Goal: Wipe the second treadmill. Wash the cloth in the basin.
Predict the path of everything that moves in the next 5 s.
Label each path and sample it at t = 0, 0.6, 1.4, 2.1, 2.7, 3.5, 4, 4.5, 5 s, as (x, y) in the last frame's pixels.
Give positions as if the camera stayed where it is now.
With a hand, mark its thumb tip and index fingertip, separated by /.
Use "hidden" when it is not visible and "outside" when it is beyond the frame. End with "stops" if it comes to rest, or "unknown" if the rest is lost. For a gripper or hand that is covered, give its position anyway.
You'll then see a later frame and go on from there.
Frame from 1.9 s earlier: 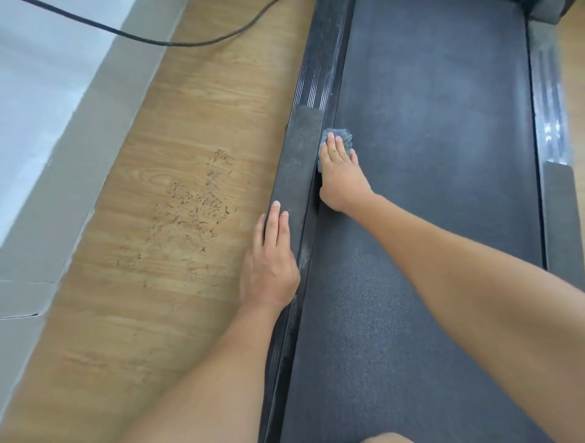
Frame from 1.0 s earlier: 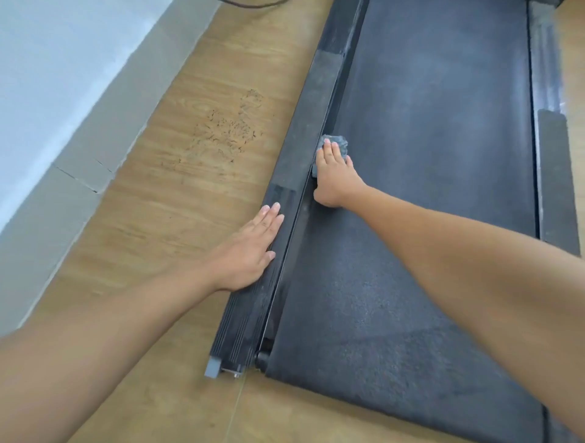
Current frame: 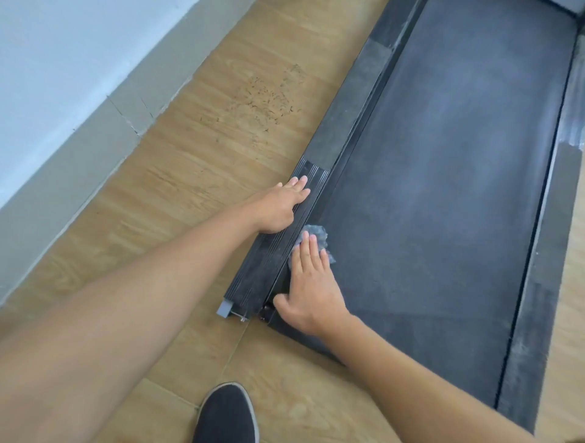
blue cleaning cloth: (314, 241) (315, 240) (263, 326) hidden hidden hidden hidden hidden hidden
left hand: (276, 206)/(304, 183) (274, 206)/(304, 184) (299, 212)/(302, 189) unknown
right hand: (281, 292)/(299, 242) (286, 291)/(303, 241) (269, 345)/(256, 337) unknown

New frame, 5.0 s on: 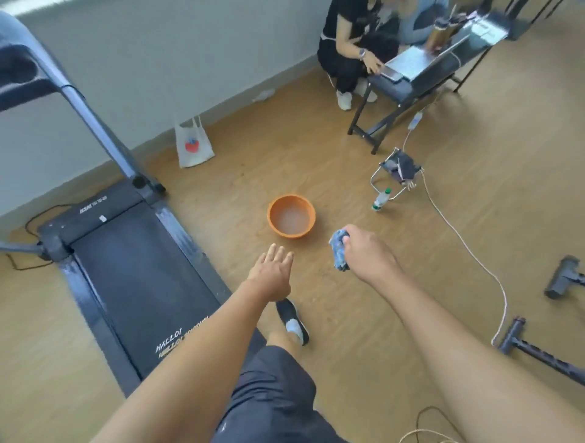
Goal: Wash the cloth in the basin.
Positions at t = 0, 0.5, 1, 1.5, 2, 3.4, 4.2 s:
blue cleaning cloth: (339, 249) (319, 162) (295, 210) (292, 219) (290, 219) stops
left hand: (279, 275)/(289, 246) (290, 181)/(284, 170) (293, 214)/(290, 213) (288, 220)/(287, 221) (286, 220)/(285, 219) (280, 222)/(284, 223) (282, 216)/(284, 219)
right hand: (350, 237)/(346, 240) (320, 154)/(317, 152) (295, 205)/(291, 207) (293, 215)/(294, 214) (293, 216)/(291, 216) (298, 215)/(297, 213) (287, 213)/(288, 216)

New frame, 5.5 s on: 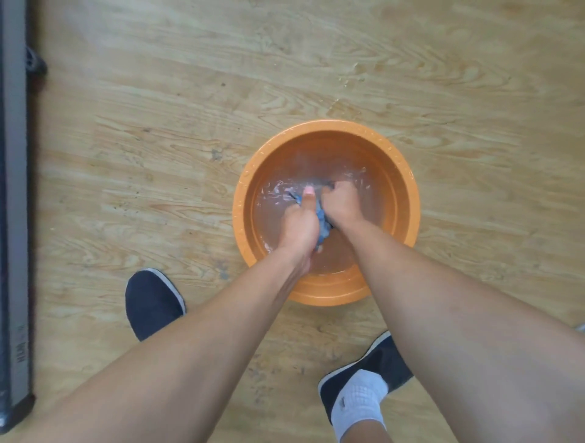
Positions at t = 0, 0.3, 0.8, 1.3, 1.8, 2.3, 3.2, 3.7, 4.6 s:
blue cleaning cloth: (319, 216) (317, 216) (312, 193) (315, 205) (313, 210) (324, 201) (332, 213) (322, 213) (318, 221)
left hand: (305, 188)/(319, 211) (292, 207)/(284, 205) (297, 192)/(310, 207) (290, 204)/(283, 187) (298, 211)/(295, 224) (323, 208)/(324, 197) (301, 184)/(302, 198) (307, 174)/(299, 194) (301, 192)/(319, 199)
right hand: (323, 193)/(318, 196) (349, 194)/(350, 191) (307, 197)/(300, 193) (332, 197)/(329, 204) (318, 187)/(312, 189) (330, 192)/(320, 207) (345, 202)/(347, 199) (345, 192)/(355, 196) (308, 188)/(317, 188)

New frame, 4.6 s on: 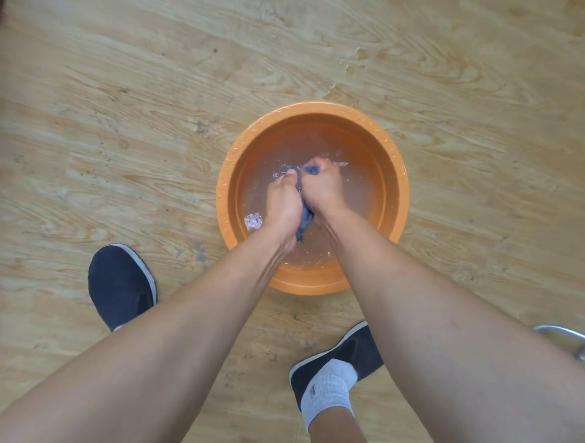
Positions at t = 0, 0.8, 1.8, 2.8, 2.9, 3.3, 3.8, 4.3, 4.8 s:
blue cleaning cloth: (305, 208) (303, 212) (286, 192) (300, 218) (306, 213) (307, 193) (310, 209) (310, 207) (323, 229)
left hand: (290, 177)/(308, 185) (291, 180)/(309, 188) (278, 165)/(301, 172) (292, 185)/(309, 198) (293, 180)/(310, 195) (302, 177)/(297, 177) (309, 177)/(321, 187) (301, 200)/(305, 201) (302, 233)/(319, 192)
right hand: (298, 173)/(307, 174) (296, 167)/(294, 162) (290, 162)/(290, 155) (300, 182)/(299, 175) (310, 181)/(310, 183) (317, 189)/(319, 199) (315, 175)/(318, 181) (328, 198)/(330, 178) (372, 207)/(355, 203)

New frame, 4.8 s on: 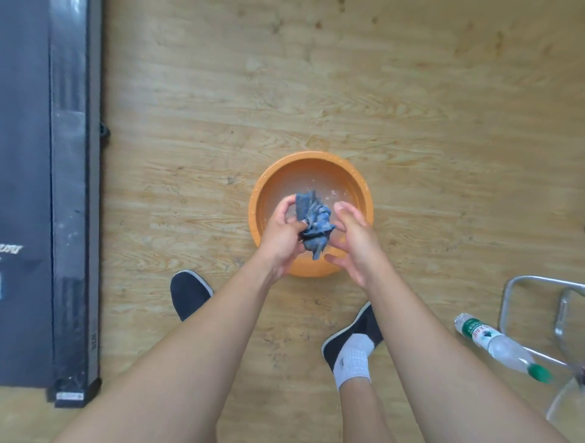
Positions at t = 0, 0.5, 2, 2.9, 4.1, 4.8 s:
blue cleaning cloth: (314, 223) (325, 215) hidden (295, 214) (340, 247) (316, 241)
left hand: (302, 228)/(307, 203) (315, 223)/(324, 221) (284, 181)/(306, 187) (286, 203)/(282, 206) (325, 246)/(349, 249) (268, 224)/(267, 206)
right hand: (336, 206)/(329, 205) (333, 188)/(319, 193) (304, 199)/(301, 182) (325, 199)/(331, 205) (360, 216)/(323, 219) (314, 245)/(314, 234)

